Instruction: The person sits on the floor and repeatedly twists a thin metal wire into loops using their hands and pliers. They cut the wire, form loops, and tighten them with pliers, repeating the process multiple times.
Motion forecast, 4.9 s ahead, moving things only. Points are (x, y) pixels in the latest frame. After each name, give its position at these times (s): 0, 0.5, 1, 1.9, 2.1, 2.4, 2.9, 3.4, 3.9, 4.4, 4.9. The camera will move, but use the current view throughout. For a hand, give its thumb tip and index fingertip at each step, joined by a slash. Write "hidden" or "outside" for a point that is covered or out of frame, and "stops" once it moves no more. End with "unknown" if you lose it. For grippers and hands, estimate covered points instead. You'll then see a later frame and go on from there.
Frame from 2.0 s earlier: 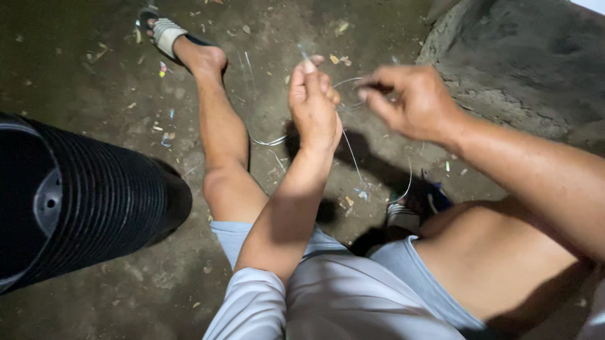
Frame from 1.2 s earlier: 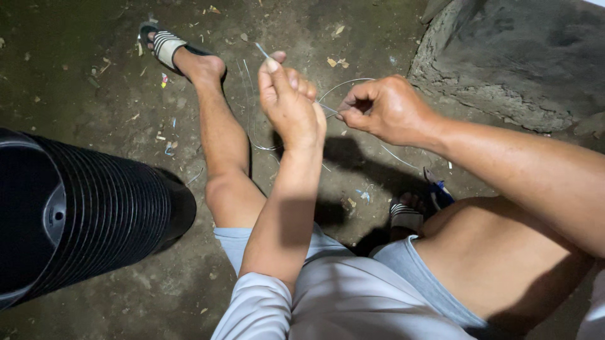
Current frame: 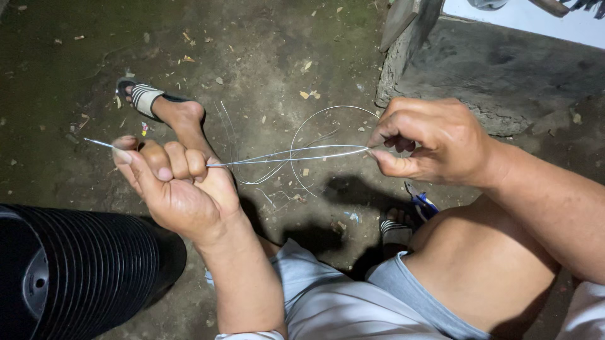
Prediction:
thin folded metal wire: (269, 159) (271, 138) (319, 101) (292, 109) (291, 111) (295, 113) (329, 105) (308, 107) (299, 114) (354, 163) (309, 123)
left hand: (120, 158)/(137, 142) (144, 140)/(155, 125) (347, 128)/(329, 106) (347, 123)/(348, 119) (347, 125)/(349, 120) (349, 129)/(350, 127) (354, 119)/(357, 131) (348, 147)/(345, 150) (352, 159)/(346, 160) (351, 163)/(351, 178) (348, 164)/(343, 164)
right hand: (374, 155)/(382, 140) (379, 134)/(380, 130) (363, 119)/(364, 118) (365, 123)/(362, 127) (364, 124)/(363, 130) (363, 126)/(361, 130) (364, 131)/(373, 124) (382, 140)/(369, 130) (365, 158)/(361, 159) (380, 175)/(368, 162) (363, 162)/(363, 158)

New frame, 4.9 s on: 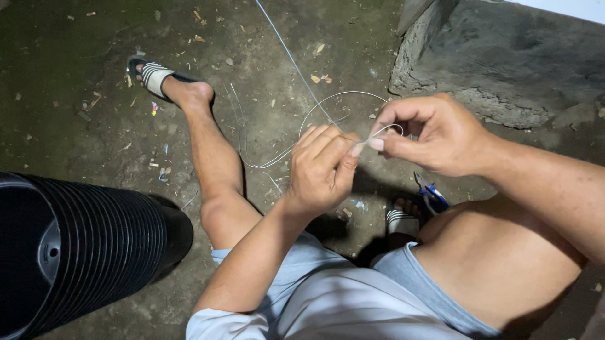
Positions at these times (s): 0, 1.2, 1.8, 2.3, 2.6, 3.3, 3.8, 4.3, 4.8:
thin folded metal wire: (320, 104) (354, 131) (373, 146) (382, 148) (372, 138) (370, 129) (357, 130) (344, 123) (287, 92)
thin curved metal wire: (353, 92) (353, 92) (353, 92) (353, 92) (353, 92) (353, 92) (353, 92) (372, 84) (399, 71)
left hand: (360, 148)/(354, 148) (350, 159)/(344, 132) (363, 153)/(367, 147) (322, 179)/(327, 172) (310, 170)/(314, 162) (366, 137)/(371, 124) (355, 139)/(363, 132) (346, 127)/(353, 121) (291, 102)/(299, 89)
right hand: (375, 146)/(376, 142) (385, 163)/(374, 149) (383, 144)/(411, 140) (464, 101)/(479, 107) (463, 106)/(472, 111) (391, 115)/(384, 113) (427, 168)/(413, 154) (419, 164)/(413, 157) (426, 94)/(431, 89)

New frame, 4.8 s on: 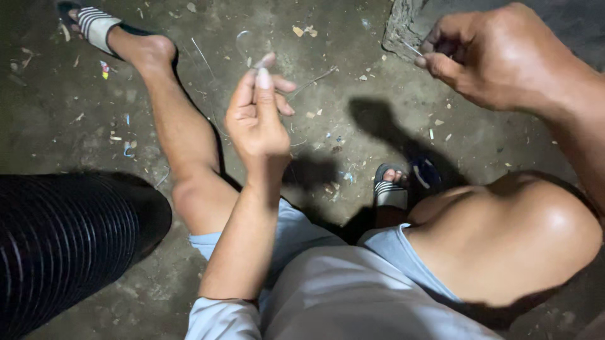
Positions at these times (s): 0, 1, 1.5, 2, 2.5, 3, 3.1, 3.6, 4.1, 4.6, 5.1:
thin folded metal wire: (259, 66) (368, 107) (367, 110) (361, 118) (354, 119) (345, 117) (348, 122) (363, 153) (349, 131) (345, 133) (358, 159)
thin curved metal wire: (402, 42) (379, 90) (373, 103) (366, 114) (360, 116) (348, 115) (351, 121) (366, 158) (351, 132) (348, 133) (360, 163)
left hand: (265, 79)/(274, 60) (364, 124)/(374, 107) (357, 126)/(356, 107) (348, 134)/(349, 122) (347, 133)/(352, 127) (339, 124)/(342, 120) (342, 131)/(342, 123) (353, 164)/(357, 156) (339, 139)/(339, 131) (333, 140)/(335, 131) (348, 172)/(353, 163)
right hand: (429, 65)/(434, 58) (385, 103)/(382, 102) (389, 96)/(388, 95) (405, 94)/(388, 104) (389, 106)/(381, 101) (376, 147)/(355, 128) (376, 157)/(358, 141) (377, 135)/(377, 140) (364, 144)/(358, 145) (370, 152)/(370, 149) (371, 146)/(367, 140)

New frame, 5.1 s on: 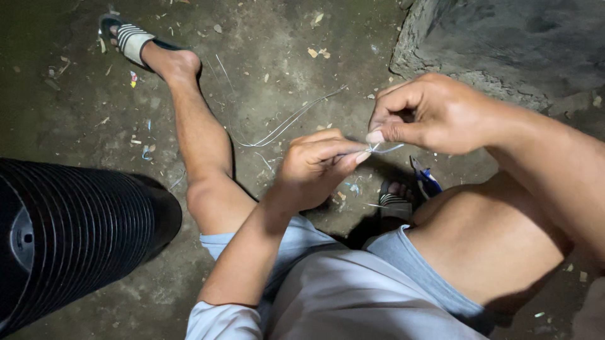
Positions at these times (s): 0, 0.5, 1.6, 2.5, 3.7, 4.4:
thin folded metal wire: (370, 149) (352, 123) (370, 152) (360, 141) (364, 142) (371, 155)
thin curved metal wire: (372, 150) (355, 122) (373, 153) (363, 140) (366, 144) (374, 155)
left hand: (361, 159)/(366, 151) (341, 127)/(343, 120) (362, 159)/(363, 154) (351, 146)/(351, 142) (354, 146)/(356, 150) (360, 163)/(360, 157)
right hand: (381, 139)/(378, 135) (366, 131)/(359, 134) (379, 141)/(377, 137) (385, 144)/(375, 130) (376, 147)/(375, 134) (373, 148)/(380, 161)

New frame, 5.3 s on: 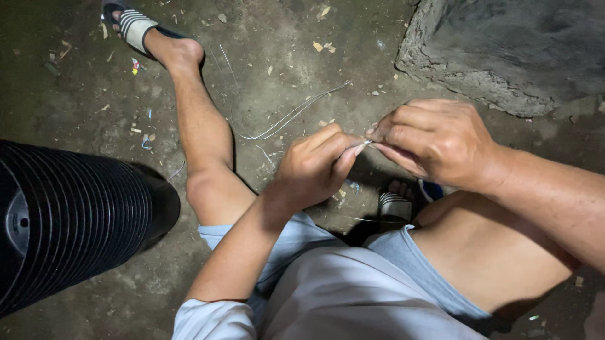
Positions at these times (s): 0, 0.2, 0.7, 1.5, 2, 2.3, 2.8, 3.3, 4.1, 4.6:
thin folded metal wire: (367, 143) (371, 153) (372, 164) (339, 124) (340, 107) (324, 94) (328, 96) (316, 107) (357, 134) (367, 133)
thin curved metal wire: (369, 143) (372, 153) (373, 164) (348, 125) (344, 108) (327, 96) (331, 97) (316, 103) (359, 130) (370, 128)
blue and cream handled pliers: (428, 188) (428, 188) (428, 188) (428, 188) (428, 188) (428, 188) (428, 188) (428, 188) (438, 160) (445, 124)
left hand: (355, 150)/(358, 145) (358, 161)/(358, 155) (356, 176)/(367, 163) (335, 130)/(347, 105) (360, 120)/(366, 99) (294, 75)/(304, 63) (247, 45)/(258, 35) (321, 103)/(329, 112) (355, 138)/(360, 148) (369, 132)/(380, 140)
right hand: (378, 147)/(386, 138) (381, 160)/(392, 147) (384, 169)/(387, 160) (425, 137)/(430, 124) (408, 127)/(421, 117) (409, 144)/(418, 138) (418, 163)/(433, 147) (460, 181)/(467, 172) (427, 174)/(427, 169) (429, 149)/(432, 158)

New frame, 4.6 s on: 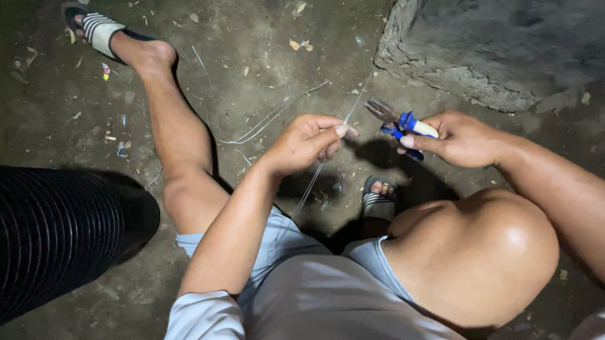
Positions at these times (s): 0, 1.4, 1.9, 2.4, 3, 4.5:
thin folded metal wire: (340, 130) (319, 153) (317, 99) (323, 68) (349, 67) (313, 52)
thin curved metal wire: (343, 126) (319, 153) (319, 102) (326, 69) (349, 67) (316, 52)
blue and cream handled pliers: (402, 126) (407, 115) (347, 120) (361, 88) (374, 51) (330, 166)
left hand: (342, 130)/(355, 137) (336, 111)/(350, 117) (280, 22)/(291, 37) unknown
right hand: (405, 145)/(409, 153) (409, 130)/(407, 130) (347, 160)/(342, 126) (341, 118)/(351, 95) (343, 71)/(362, 47) (355, 169)/(361, 153)

